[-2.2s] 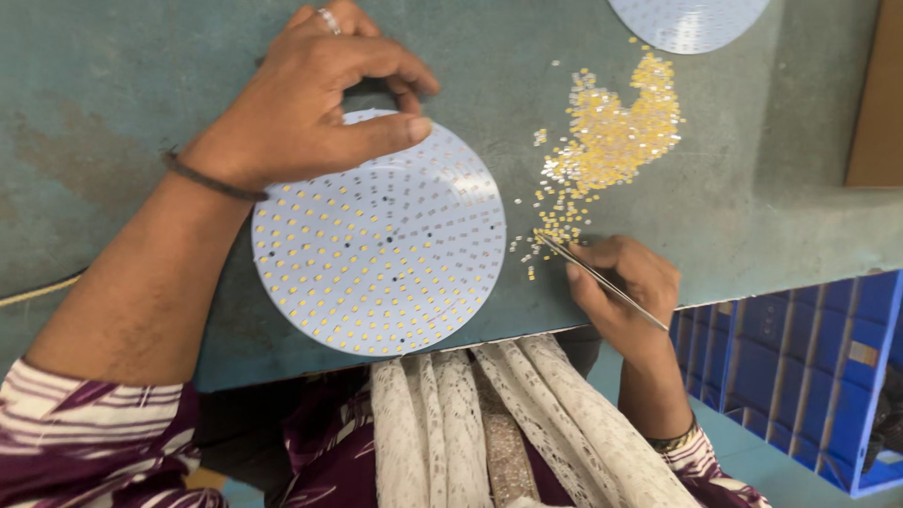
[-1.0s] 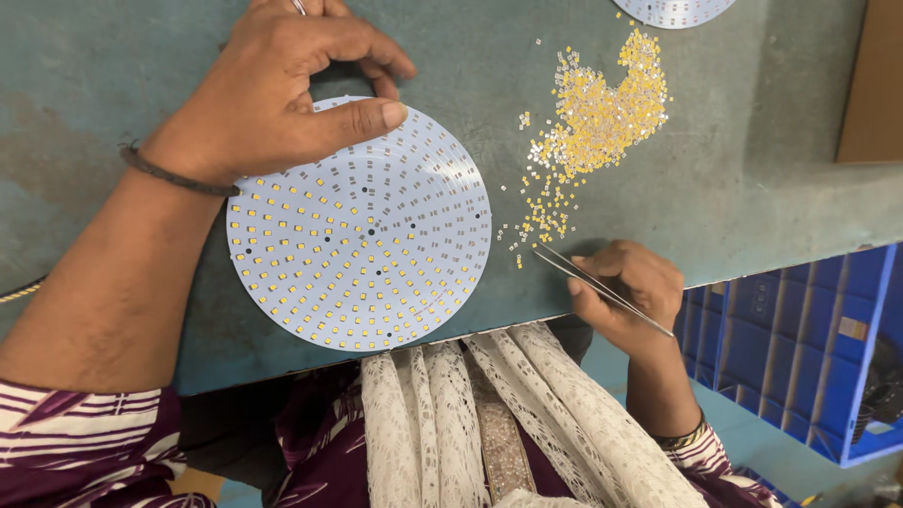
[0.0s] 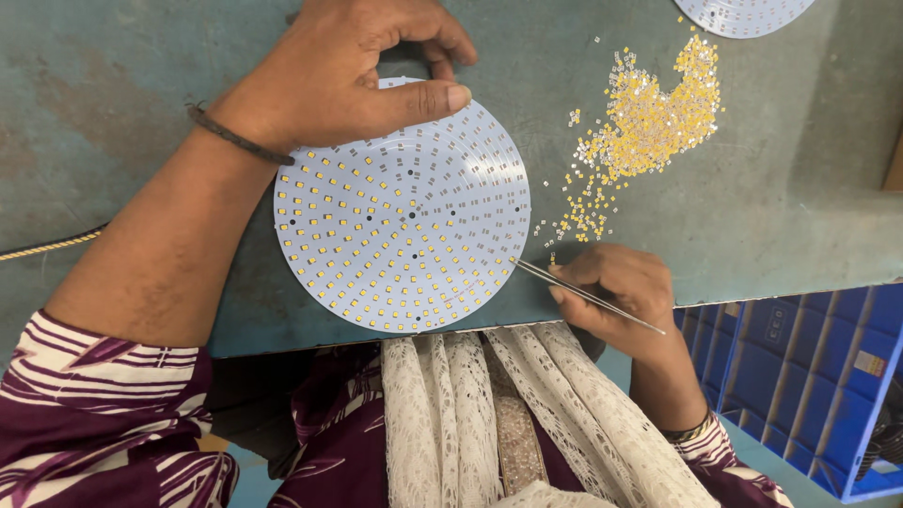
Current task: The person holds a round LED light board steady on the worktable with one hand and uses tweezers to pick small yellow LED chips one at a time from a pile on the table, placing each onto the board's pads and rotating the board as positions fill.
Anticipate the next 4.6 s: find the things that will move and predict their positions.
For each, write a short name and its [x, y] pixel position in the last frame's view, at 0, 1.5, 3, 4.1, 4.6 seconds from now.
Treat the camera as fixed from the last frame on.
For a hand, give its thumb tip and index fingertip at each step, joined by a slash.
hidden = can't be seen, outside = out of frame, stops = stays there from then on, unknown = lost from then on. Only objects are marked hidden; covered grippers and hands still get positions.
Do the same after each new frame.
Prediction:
metal tweezers: [588, 296] [617, 310] [612, 302] [591, 292] [630, 274]
small yellow LED chip: [552, 254] [552, 254] [552, 254] [513, 262] hidden
left hand: [455, 106]/[452, 63] [453, 108]/[447, 56] [445, 108]/[439, 62] [456, 129]/[458, 84] [454, 136]/[461, 85]
right hand: [550, 288]/[571, 283] [577, 295]/[600, 296] [581, 284]/[601, 283] [553, 284]/[569, 279] [593, 254]/[609, 251]

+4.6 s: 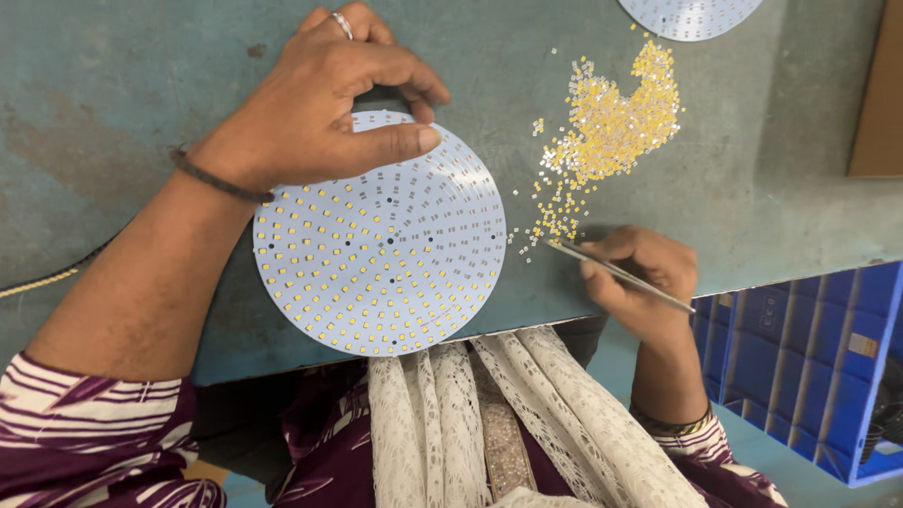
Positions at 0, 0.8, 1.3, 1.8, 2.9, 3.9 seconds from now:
metal tweezers: [619, 275] [604, 276] [603, 281] [570, 305] [608, 287] [583, 276]
right hand: [581, 258]/[596, 254] [568, 263]/[593, 261] [562, 266]/[580, 264] [531, 295]/[553, 291] [571, 274]/[594, 273] [547, 278]/[559, 264]

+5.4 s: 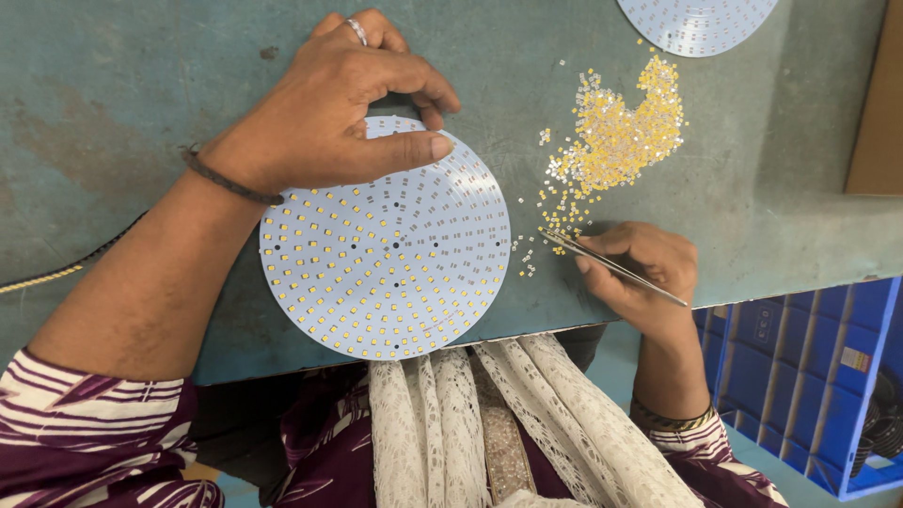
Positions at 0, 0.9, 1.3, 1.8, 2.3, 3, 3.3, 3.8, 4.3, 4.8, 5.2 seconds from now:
metal tweezers: [614, 268] [627, 264] [615, 268] [612, 268] [545, 311] [599, 268] [595, 272] [574, 291] [546, 315] [609, 285] [600, 281]
right hand: [578, 255]/[598, 252] [590, 245]/[603, 237] [576, 250]/[593, 243] [574, 250]/[596, 249] [511, 301]/[528, 297] [569, 247]/[582, 244] [562, 254]/[577, 246] [535, 277]/[552, 275] [512, 309]/[530, 302] [571, 263]/[587, 260] [567, 264]/[582, 257]

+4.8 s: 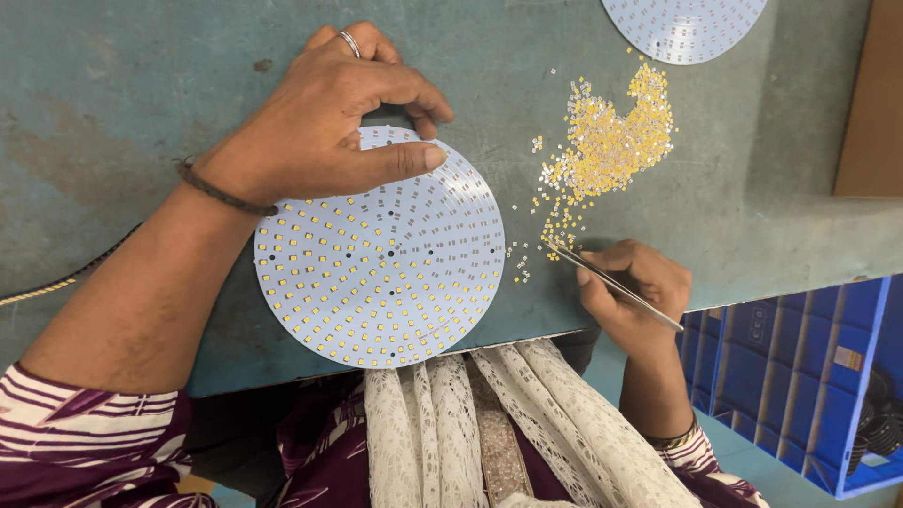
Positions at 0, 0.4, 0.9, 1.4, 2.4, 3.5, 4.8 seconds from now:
round white LED board with yellow chips: [380, 247] [380, 246] [398, 253] [403, 254] [404, 250] [353, 173] [353, 173]
metal tweezers: [618, 288] [609, 284] [537, 304] [528, 324] [529, 304] [548, 284] [608, 270]
left hand: [436, 168]/[438, 123] [435, 168]/[436, 124] [471, 179]/[472, 137] [481, 177]/[478, 139] [488, 170]/[482, 136] outside outside
right hand: [580, 266]/[596, 263] [575, 267]/[591, 260] [503, 302]/[518, 294] [493, 314]/[513, 307] [493, 296]/[515, 289] [536, 295]/[532, 287] [584, 249]/[587, 247]

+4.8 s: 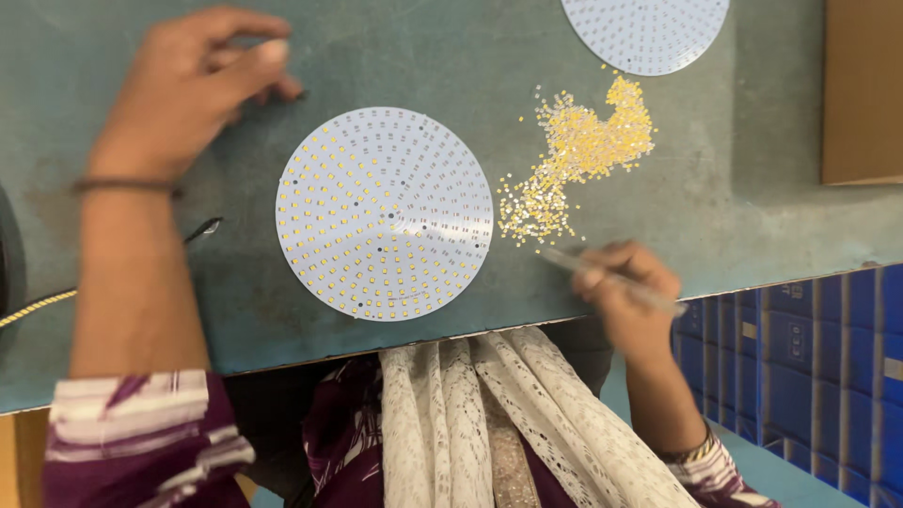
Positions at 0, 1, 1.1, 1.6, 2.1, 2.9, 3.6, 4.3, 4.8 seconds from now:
round white LED board with yellow chips: [384, 213] [394, 248] [394, 248] [394, 248] [395, 248] [410, 242] [399, 246] [403, 245] [395, 248]
metal tweezers: [612, 281] [596, 325] [596, 325] [594, 335] [597, 326] [548, 350] [592, 316] [557, 334] [602, 319]
left hand: [274, 61]/[279, 40] [421, 142]/[416, 102] [421, 142]/[416, 103] [421, 142]/[419, 102] [423, 142]/[420, 104] [445, 129]/[433, 108] [425, 141]/[423, 105] [427, 140]/[423, 103] [420, 145]/[417, 105]
right hand: [587, 262]/[590, 260] [565, 300]/[591, 307] [564, 302]/[591, 307] [564, 308]/[587, 312] [568, 305]/[590, 305] [514, 330]/[535, 328] [561, 294]/[580, 297] [522, 319]/[542, 314] [574, 294]/[590, 298]

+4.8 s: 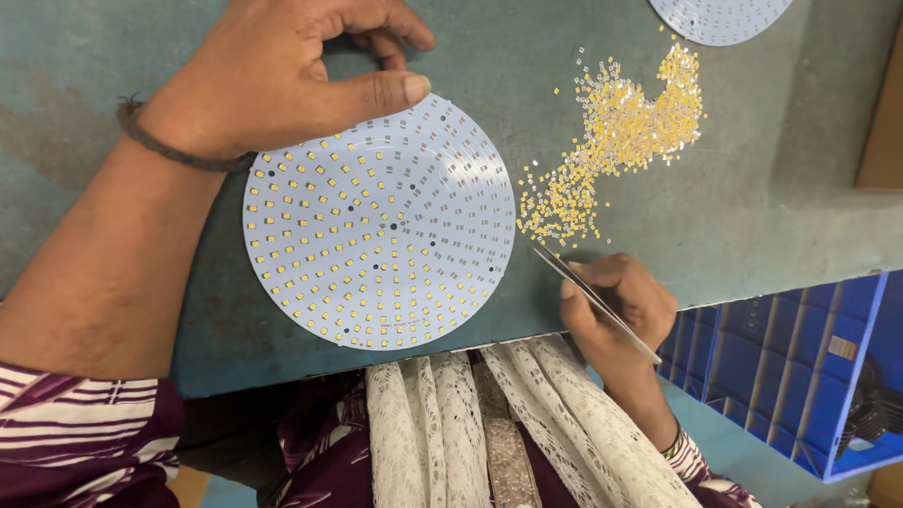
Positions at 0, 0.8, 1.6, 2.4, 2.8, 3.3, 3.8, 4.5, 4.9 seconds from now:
metal tweezers: [597, 302] [552, 319] [593, 286] [590, 288] [575, 298] [526, 290] [600, 249] [588, 246] [587, 249]
left hand: [418, 97]/[413, 41] [431, 90]/[427, 42] [425, 97]/[412, 46] [423, 97]/[416, 42] [427, 93]/[422, 40] [435, 88]/[429, 35] [421, 107]/[421, 51] [420, 111]/[417, 57] [420, 113]/[418, 59]
right hand: [570, 274]/[586, 278] [516, 296]/[534, 294] [563, 260]/[578, 261] [560, 261]/[577, 262] [538, 274]/[554, 275] [488, 276]/[511, 270] [564, 219]/[574, 215] [552, 220]/[568, 215] [551, 226]/[565, 217]

